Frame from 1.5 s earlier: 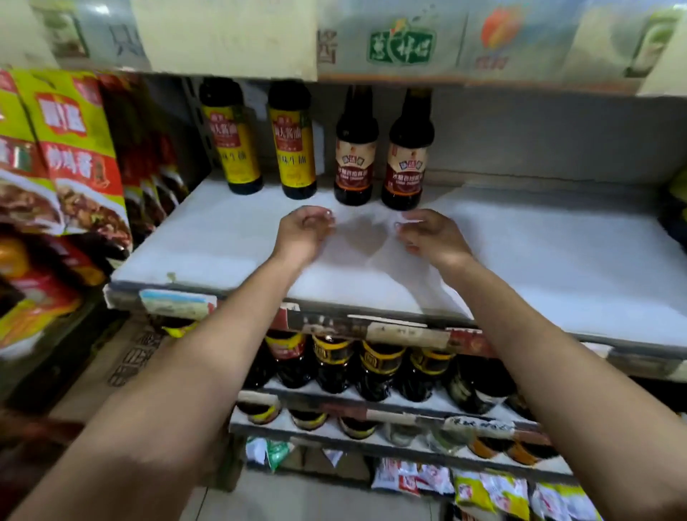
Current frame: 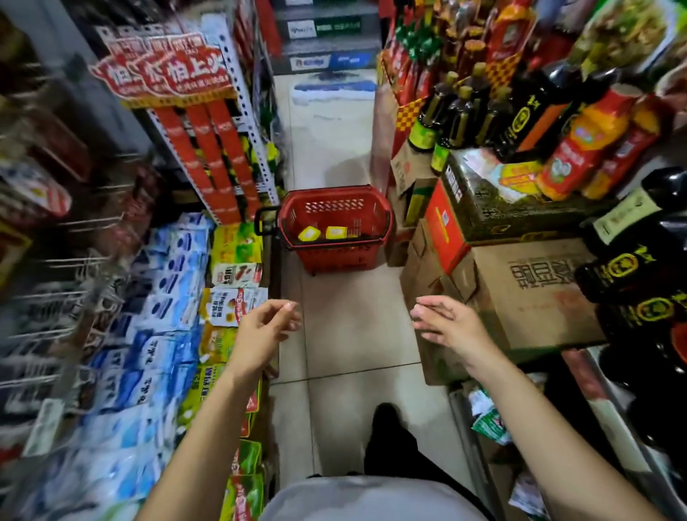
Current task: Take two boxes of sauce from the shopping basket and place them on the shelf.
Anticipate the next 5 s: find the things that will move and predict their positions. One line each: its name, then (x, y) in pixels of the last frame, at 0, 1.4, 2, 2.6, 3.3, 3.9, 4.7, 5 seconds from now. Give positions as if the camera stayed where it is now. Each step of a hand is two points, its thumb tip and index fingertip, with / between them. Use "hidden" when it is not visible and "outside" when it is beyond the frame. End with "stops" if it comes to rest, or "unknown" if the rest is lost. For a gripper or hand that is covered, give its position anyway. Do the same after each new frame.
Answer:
orange sauce tub with yellow lid: (309, 234) (309, 234) (309, 234) (309, 239) (309, 241) (311, 223) (325, 145) (335, 124)
orange sauce tub with yellow lid: (336, 232) (336, 232) (336, 232) (335, 231) (337, 238) (341, 222) (370, 146) (382, 129)
left hand: (292, 302)/(299, 310) (280, 145)/(284, 145) (305, 188)/(303, 189) (308, 232)/(295, 239) (312, 237)/(304, 240) (312, 221)/(306, 221) (327, 141)/(320, 141) (336, 121)/(330, 120)
right hand: (416, 310)/(414, 303) (342, 151)/(342, 150) (344, 181)/(348, 184) (339, 222)/(345, 226) (334, 230)/(340, 232) (339, 214)/(344, 215) (369, 137)/(376, 136) (382, 119)/(390, 121)

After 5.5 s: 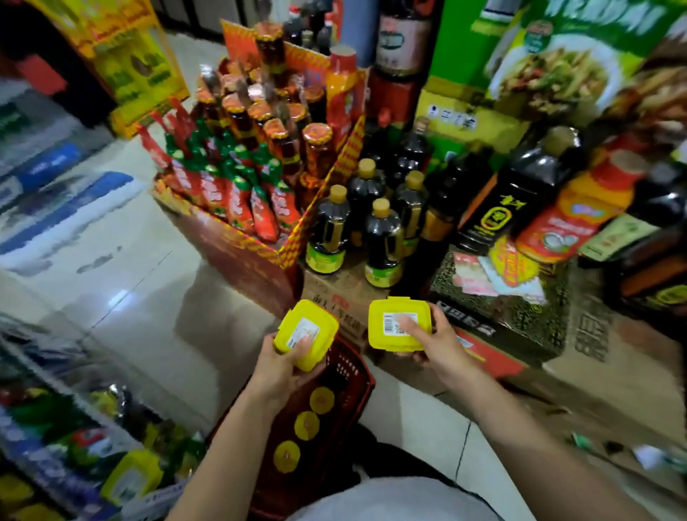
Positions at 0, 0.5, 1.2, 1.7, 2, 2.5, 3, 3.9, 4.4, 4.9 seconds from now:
orange sauce tub with yellow lid: (306, 334) (420, 353) outside outside outside outside outside outside outside outside
orange sauce tub with yellow lid: (399, 324) (536, 414) outside outside outside outside outside outside outside outside
left hand: (309, 336)/(301, 331) (418, 357)/(405, 346) outside outside outside outside outside outside outside outside
right hand: (398, 316)/(406, 307) (536, 402)/(550, 402) outside outside unknown

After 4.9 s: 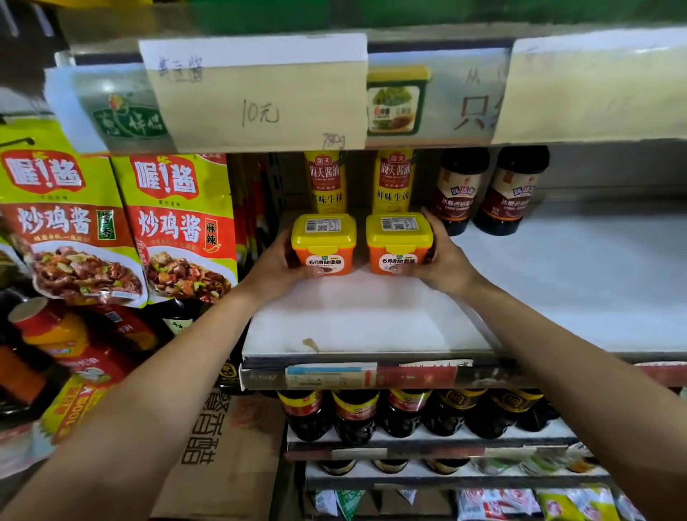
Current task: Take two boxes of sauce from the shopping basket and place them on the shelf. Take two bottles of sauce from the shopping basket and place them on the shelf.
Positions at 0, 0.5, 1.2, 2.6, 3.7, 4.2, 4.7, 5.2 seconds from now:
left hand: (320, 274)/(308, 226) (322, 272)/(308, 231) (281, 296)/(277, 283) outside outside outside outside outside
right hand: (393, 275)/(418, 213) (393, 270)/(421, 212) (397, 294)/(404, 270) outside outside outside outside outside

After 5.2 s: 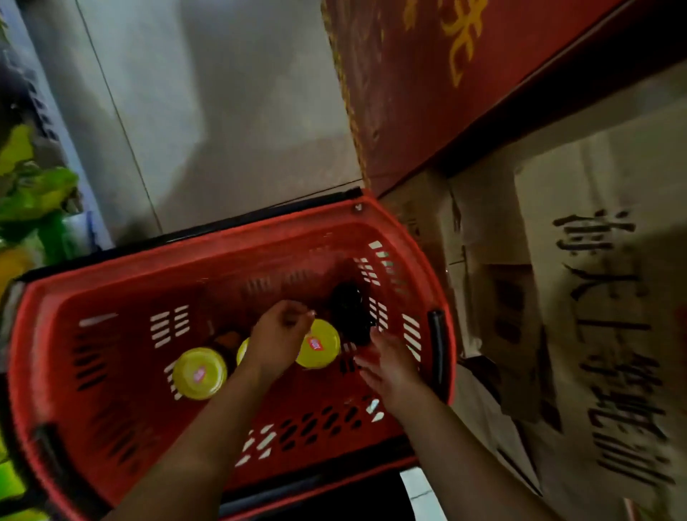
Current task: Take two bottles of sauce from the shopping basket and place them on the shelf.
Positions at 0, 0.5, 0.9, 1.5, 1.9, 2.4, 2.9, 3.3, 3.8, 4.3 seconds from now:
red chili sauce jar with black lid: (347, 300) (347, 300) (347, 292) (328, 286) (303, 301) (203, 516) hidden hidden hidden hidden
red chili sauce jar with black lid: (356, 327) (356, 327) (353, 324) (349, 321) (367, 332) (465, 476) hidden hidden hidden hidden
left hand: (310, 316)/(308, 317) (339, 295)/(329, 276) (368, 289)/(344, 264) (344, 288)/(335, 278) (325, 296)/(315, 289) (237, 499)/(213, 405) unknown
right hand: (370, 329)/(366, 329) (359, 314)/(346, 323) unknown

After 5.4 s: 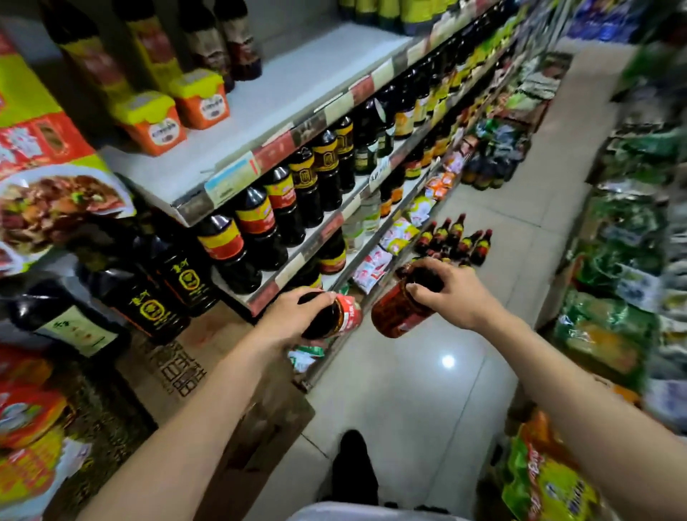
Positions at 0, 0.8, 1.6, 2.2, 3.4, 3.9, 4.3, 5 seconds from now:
red chili sauce jar with black lid: (331, 315) (337, 145) (287, 64) (263, 76) stops
red chili sauce jar with black lid: (406, 303) (396, 139) (325, 38) (300, 57) (296, 65) stops
left hand: (334, 292)/(334, 297) (335, 130)/(341, 130) (286, 29)/(277, 51) (265, 44)/(251, 61) (285, 99)/(255, 77) stops
right hand: (406, 284)/(407, 265) (399, 113)/(396, 111) (312, 7)/(308, 13) (283, 37)/(270, 36) (308, 86)/(289, 63) stops

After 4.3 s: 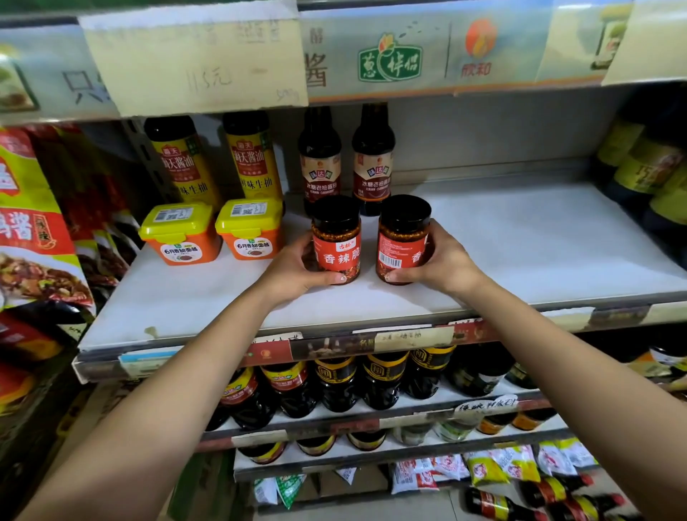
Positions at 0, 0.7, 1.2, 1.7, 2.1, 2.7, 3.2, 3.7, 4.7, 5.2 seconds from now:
red chili sauce jar with black lid: (336, 242) (336, 241) (336, 241) (334, 241) (328, 228) (328, 219) (329, 215) (329, 215) (344, 250) hidden
red chili sauce jar with black lid: (403, 240) (403, 240) (400, 240) (403, 237) (396, 224) (388, 214) (388, 212) (388, 210) (407, 247) hidden
left hand: (344, 280)/(331, 235) (344, 279)/(332, 236) (344, 278)/(331, 236) (341, 278)/(332, 235) (335, 264)/(319, 225) (345, 253)/(317, 219) (342, 248)/(316, 218) (342, 246)/(317, 221) outside outside
right hand: (385, 277)/(404, 227) (389, 277)/(408, 225) (396, 281)/(401, 230) (392, 273)/(408, 221) (384, 258)/(399, 212) (377, 248)/(396, 207) (377, 247)/(394, 208) (376, 244)/(392, 205) (238, 472)/(233, 452) outside

